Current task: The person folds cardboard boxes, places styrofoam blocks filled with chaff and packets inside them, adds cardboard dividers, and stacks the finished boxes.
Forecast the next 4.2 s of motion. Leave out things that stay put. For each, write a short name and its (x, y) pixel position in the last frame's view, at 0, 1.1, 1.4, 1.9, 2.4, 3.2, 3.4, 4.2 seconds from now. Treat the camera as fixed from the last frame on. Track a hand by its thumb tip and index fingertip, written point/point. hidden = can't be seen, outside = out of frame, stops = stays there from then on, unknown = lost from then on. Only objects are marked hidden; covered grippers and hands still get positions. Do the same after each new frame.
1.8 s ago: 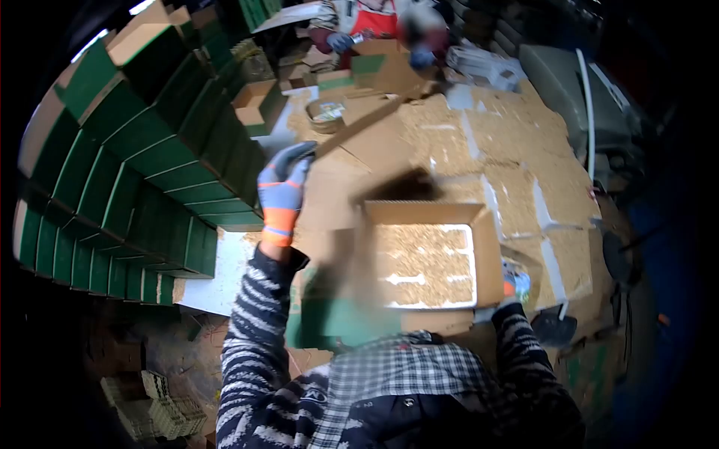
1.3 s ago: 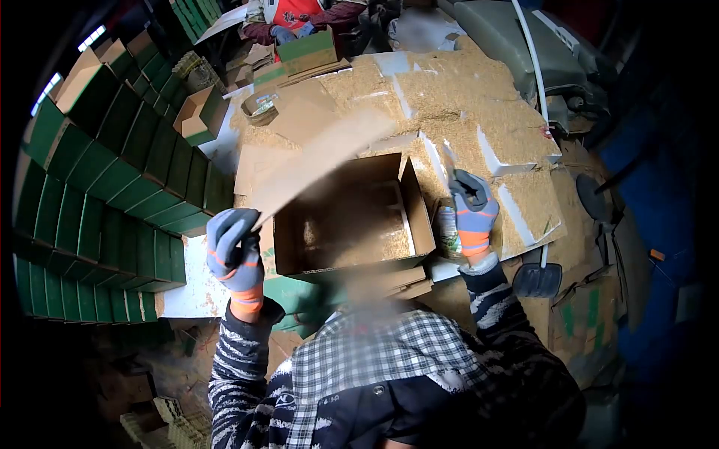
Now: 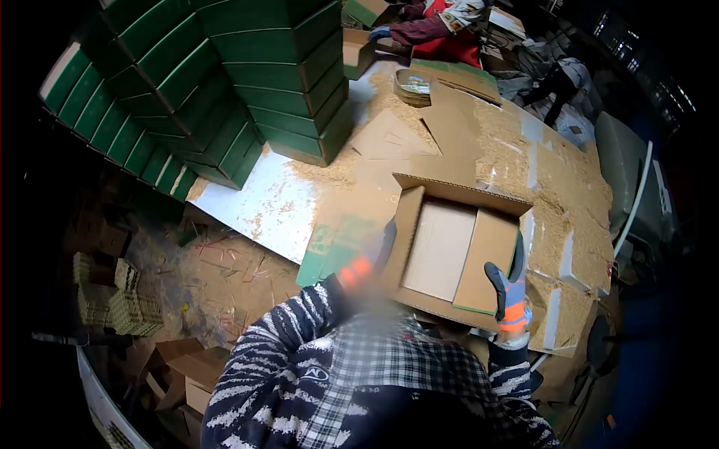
green and brown cardboard box: (455, 249) (278, 169) stops
green and brown cardboard box: (343, 233) (412, 262) (441, 248) (466, 257) (465, 259) (475, 246) (469, 233) (455, 227)
styrofoam block filled with chaff: (567, 318) (567, 318) (567, 318) (567, 318) (567, 318) (567, 318) (569, 319) (586, 229)
cardboard divider sheet: (440, 249) (264, 175) stops
left hand: (389, 237)/(385, 222) (393, 228)/(396, 202) (413, 212)/(412, 185) (410, 162)/(414, 151) (422, 215)/(433, 204) (449, 242)/(435, 244) (435, 170)/(437, 155) (418, 192)/(418, 157)
right hand: (487, 266)/(509, 235) (376, 304)/(380, 271) (500, 241)/(535, 210) (516, 315)/(520, 298) (471, 309)/(465, 265) (571, 330)/(576, 336) (561, 339)/(559, 349) (617, 275)/(622, 252)

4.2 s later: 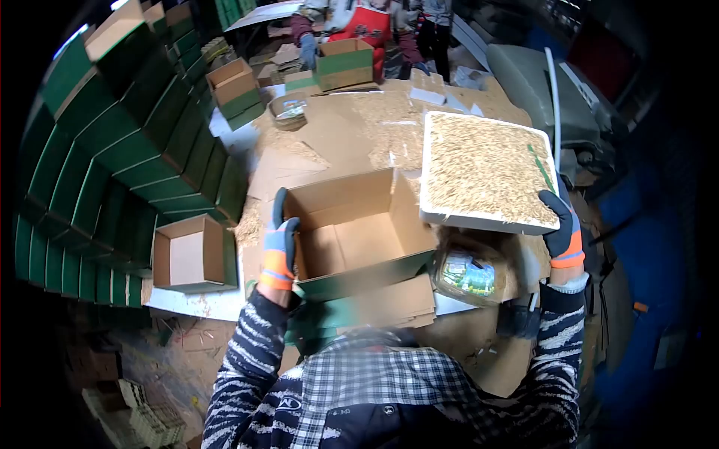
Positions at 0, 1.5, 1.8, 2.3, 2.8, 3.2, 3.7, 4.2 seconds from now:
green and brown cardboard box: (354, 233) (354, 234) (354, 234) (354, 234) (354, 234) (358, 234) (287, 231) (176, 253)
styrofoam block filled with chaff: (489, 171) (350, 240) (350, 240) (350, 240) hidden hidden hidden hidden
cardboard divider sheet: hidden (239, 176) (252, 150) (320, 162) (357, 237) (359, 235) (281, 236) (170, 260)
small printed packet: hidden (461, 262) (458, 262) (404, 215) hidden hidden hidden hidden
left hand: (296, 222)/(284, 189) (208, 204)/(205, 193) (213, 223)/(207, 205) (264, 253)/(264, 241) (318, 287)/(327, 274) (297, 259)/(287, 244) (214, 270)/(219, 254) (164, 295)/(172, 286)
right hand: (547, 200)/(544, 173) (454, 262)/(462, 259) (453, 263)/(458, 260) (426, 236)/(428, 227) (396, 250)/(381, 248) (421, 218)/(416, 187) (336, 231)/(339, 184) (192, 251)/(210, 225)

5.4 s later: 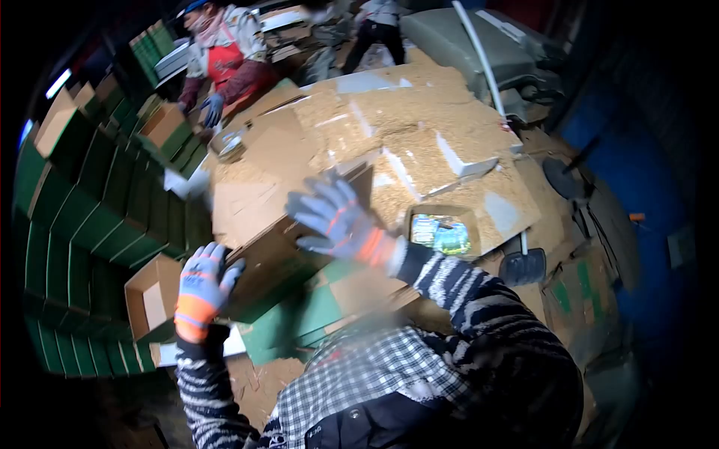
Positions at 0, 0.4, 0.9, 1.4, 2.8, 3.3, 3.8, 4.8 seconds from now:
green and brown cardboard box: (286, 253) (292, 261) (294, 257) (286, 231) (321, 238) (314, 239) stops
styrofoam block filled with chaff: (470, 140) (470, 140) (470, 140) (470, 140) (363, 151) (313, 234) (316, 242) (316, 242)
cardboard divider sheet: hidden hidden (295, 146) hidden hidden (249, 215) (252, 213) (201, 220)
left hand: (238, 267)/(228, 253) (207, 227)/(209, 216) (232, 252)/(235, 234) (268, 259)/(273, 228) (260, 228)/(242, 212) (245, 227)/(228, 209) (226, 235)/(220, 228) (170, 284)/(161, 273)
right hand: (304, 242)/(293, 210) (310, 273)/(302, 257) (306, 275)/(276, 257) (331, 274)/(318, 273) (432, 151)/(414, 130) (339, 225)/(335, 188) (351, 189)/(347, 176) (419, 237)/(423, 221)

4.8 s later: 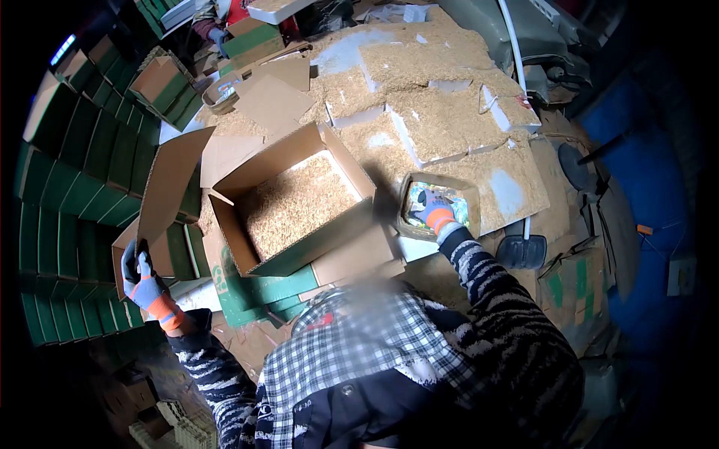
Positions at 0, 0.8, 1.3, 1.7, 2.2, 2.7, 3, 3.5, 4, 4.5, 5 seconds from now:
green and brown cardboard box: (292, 202) (292, 202) (292, 202) (295, 200) (241, 217) (125, 263) (120, 255) stops
green and brown cardboard box: (309, 275) (309, 275) (309, 275) (309, 275) (309, 275) (309, 275) (309, 275) (294, 254) (254, 205) (269, 205) (231, 177)
cardboard divider sheet: (169, 185) (168, 197) (272, 211) (276, 213) (209, 239) (129, 266) (115, 263) stops
small printed packet: (424, 200) (401, 143) hidden hidden hidden hidden hidden hidden hidden hidden hidden
left hand: (140, 252)/(132, 241) (150, 271)/(138, 256) (279, 264)/(281, 247) (229, 247)/(218, 228) (207, 267)/(201, 248) (134, 306)/(136, 297) (160, 311)/(153, 312) (236, 241)/(225, 227) (180, 216)/(180, 188) (238, 234)/(248, 214) (156, 224)/(159, 191)
right hand: (415, 208)/(422, 191) (394, 170)/(399, 162) (329, 191)/(305, 185) (350, 152)/(341, 123) (254, 203)/(260, 151) (135, 255)/(146, 221) (195, 242)/(188, 220) (274, 260)/(261, 219) (284, 235)/(282, 216) (264, 285)/(246, 230) (281, 207)/(277, 178)

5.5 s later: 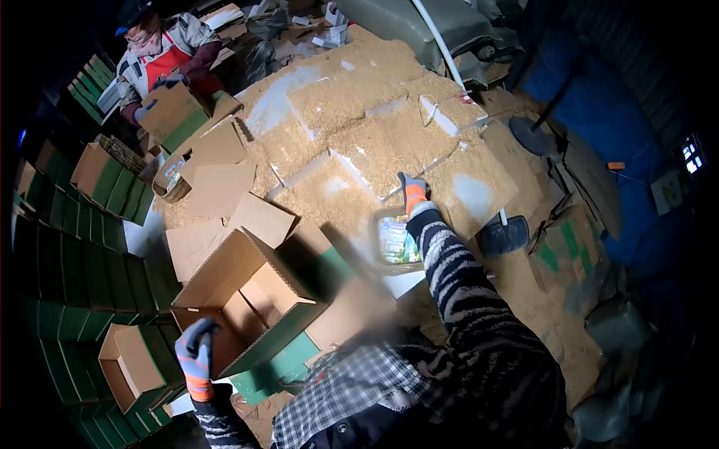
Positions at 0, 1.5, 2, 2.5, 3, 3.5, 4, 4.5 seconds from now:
green and brown cardboard box: (247, 303) (278, 312) (257, 286) (257, 286) (257, 286) (257, 286) (257, 286) (243, 292)
styrofoam block filled with chaff: (388, 152) (208, 278) (253, 287) (257, 285) (257, 285) (257, 285) (257, 285) hidden
cardboard divider sheet: (256, 222) hidden (225, 258) (195, 249) (143, 278) (143, 306) (227, 265) (247, 296)
left hand: (205, 337)/(209, 327) (191, 298)/(179, 283) (210, 279)/(196, 266) (167, 285)/(164, 278) (136, 340)/(131, 332) (147, 379)/(139, 371) (213, 339)/(211, 332) (202, 338)/(192, 318)
right hand: (395, 168)/(409, 171) (219, 259)/(208, 205) (279, 276)/(282, 248) (381, 237)/(386, 221) (386, 247)/(393, 233) (389, 234)/(392, 225) (287, 280)/(281, 266) (273, 269)/(251, 259)

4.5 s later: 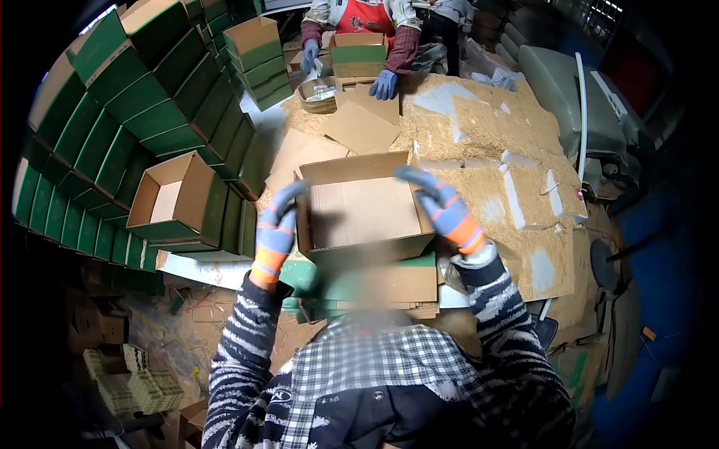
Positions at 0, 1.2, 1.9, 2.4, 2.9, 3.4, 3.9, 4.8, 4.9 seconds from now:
green and brown cardboard box: (362, 208) (155, 193) (156, 183) stops
green and brown cardboard box: (354, 281) (354, 281) (344, 259) (347, 254) (338, 233) (353, 183) (351, 228) (353, 218) (369, 218)
styrofoam block filled with chaff: (530, 196) (530, 196) (530, 196) (530, 196) (530, 196) (530, 196) (533, 193) (532, 182) (518, 157)
cardboard divider sheet: (362, 213) (134, 197) (144, 189) stops
left hand: (302, 214)/(311, 191) (147, 241)/(141, 240) (307, 229)/(297, 211) (290, 228)/(290, 222) (320, 221)/(331, 210) (267, 177)/(286, 164) (358, 237)/(356, 239) (316, 195)/(308, 172) (321, 190)/(310, 171)
right hand: (419, 203)/(406, 184) (177, 195)/(197, 168) (348, 243)/(358, 202) (388, 254)/(389, 249) (321, 257)/(321, 219) (403, 196)/(413, 165) (527, 211)/(529, 212) (563, 197)/(576, 181) (558, 176)/(565, 154)

